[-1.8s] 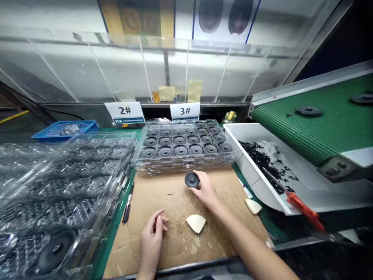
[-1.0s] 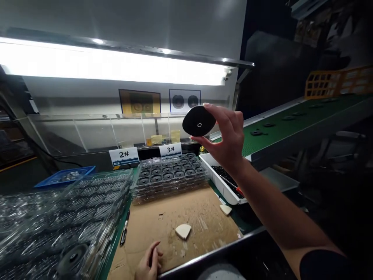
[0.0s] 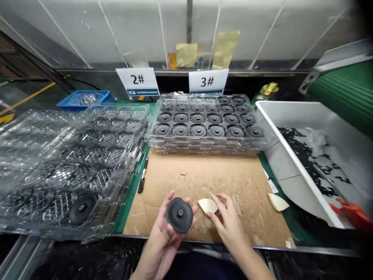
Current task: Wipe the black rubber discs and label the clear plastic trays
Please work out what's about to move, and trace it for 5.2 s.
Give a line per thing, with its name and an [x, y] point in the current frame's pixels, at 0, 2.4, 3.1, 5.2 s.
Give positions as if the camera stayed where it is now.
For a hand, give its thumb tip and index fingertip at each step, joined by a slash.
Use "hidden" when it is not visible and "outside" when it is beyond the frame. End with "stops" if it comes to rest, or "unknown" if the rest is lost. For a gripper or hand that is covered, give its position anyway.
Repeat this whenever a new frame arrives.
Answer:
black rubber disc: [180, 215] [193, 211] [184, 203] [188, 220]
white wedge sponge: [207, 206] [190, 182] [187, 192] [189, 184]
left hand: [171, 222]/[173, 194] [187, 212]/[193, 194] [177, 209]/[180, 188] [174, 220]/[184, 197]
right hand: [210, 212]/[209, 195] [204, 188]/[190, 182] [204, 206]/[190, 192] [208, 191]/[192, 185]

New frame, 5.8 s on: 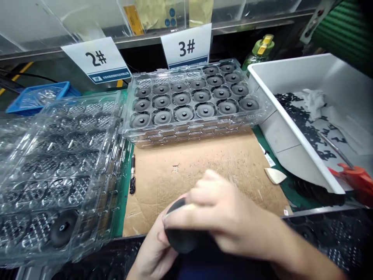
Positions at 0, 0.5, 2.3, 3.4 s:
white wedge sponge: [162, 220] [148, 257] [154, 225] [186, 182]
right hand: [194, 232]/[168, 234] [174, 235]/[159, 235] [172, 226]/[149, 228] [190, 237]/[182, 222]

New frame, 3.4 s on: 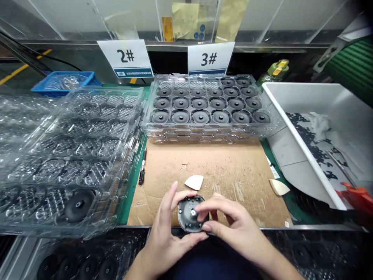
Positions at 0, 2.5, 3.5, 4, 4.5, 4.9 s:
black rubber disc: hidden outside [202, 187] [197, 189] [191, 190] [192, 192]
left hand: [196, 234]/[179, 183] [179, 193]/[181, 191] [187, 170]/[213, 162] [180, 171]/[208, 166] [173, 171]/[202, 168] [172, 173]/[202, 168]
right hand: [205, 226]/[199, 211] [372, 72]/outside [208, 209]/[220, 176] [204, 208]/[215, 179] [216, 195]/[213, 184] [215, 195]/[211, 186]

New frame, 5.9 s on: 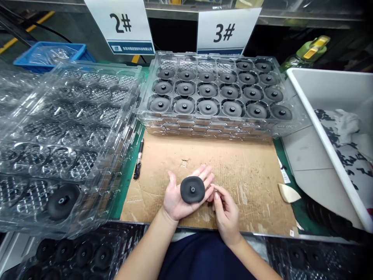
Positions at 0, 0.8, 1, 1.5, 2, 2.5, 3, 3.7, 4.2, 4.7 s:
black rubber disc: [192, 190] [188, 181] [190, 182] [190, 187] [190, 193] [190, 217] [193, 225] [190, 235] [189, 240] [191, 236]
left hand: [171, 169]/[204, 166] [170, 167]/[195, 161] [170, 168]/[196, 161] [172, 170]/[197, 162] [183, 177]/[193, 162] [180, 194]/[191, 168] [181, 199]/[191, 172] [178, 204]/[188, 187] [174, 207]/[188, 193] [175, 207]/[189, 191]
right hand: [216, 197]/[212, 187] [213, 197]/[209, 187] [213, 197]/[208, 186] [212, 197]/[209, 186] [187, 213]/[202, 181] [187, 243]/[200, 197] [191, 267]/[203, 201] [186, 270]/[201, 208] [185, 272]/[202, 211] [188, 276]/[202, 208]

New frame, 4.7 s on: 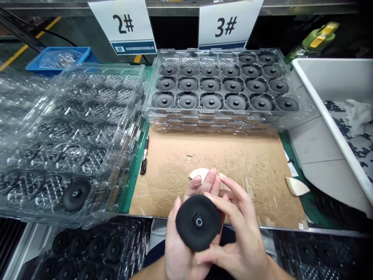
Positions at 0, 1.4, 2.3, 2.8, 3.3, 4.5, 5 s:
white wedge sponge: [199, 175] [200, 185] [205, 179] [227, 201] [216, 236] [234, 243] [215, 254]
black rubber disc: [199, 222] [175, 190] [201, 204] [201, 199] hidden [215, 211] [211, 212]
left hand: [182, 197]/[195, 180] [160, 195]/[171, 175] [199, 206]/[195, 179] [195, 208]/[192, 175] [207, 208]/[221, 216] [219, 222]/[213, 192] unknown
right hand: [196, 261]/[208, 197] [204, 189]/[196, 180] [214, 206]/[196, 190] [246, 206]/[222, 195] [223, 239]/[200, 233] [245, 226]/[219, 223] [221, 231]/[200, 238]

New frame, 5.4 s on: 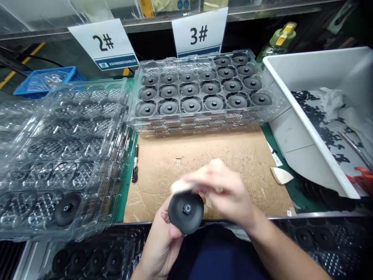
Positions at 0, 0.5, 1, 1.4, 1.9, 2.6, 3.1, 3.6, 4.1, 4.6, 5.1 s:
white wedge sponge: [183, 186] [206, 177] [166, 229] [200, 212] [191, 221] [178, 233] [194, 226] [179, 211] [213, 194] [160, 197] hidden
black rubber disc: [186, 211] [184, 206] [177, 214] [181, 215] [186, 212] [181, 208] [178, 206] [187, 204] [175, 209] [177, 219] [163, 230]
left hand: [180, 225]/[184, 184] [177, 227]/[182, 183] [176, 234]/[182, 188] [170, 230]/[181, 192] [168, 226]/[184, 189] unknown
right hand: [196, 190]/[180, 189] [211, 185]/[204, 167] [187, 237]/[166, 226] [211, 223]/[189, 213] [208, 191]/[198, 183] [203, 225]/[179, 228] [207, 234]/[191, 219] [208, 224]/[196, 193] [218, 201]/[207, 183] [178, 220]/[159, 203] unknown

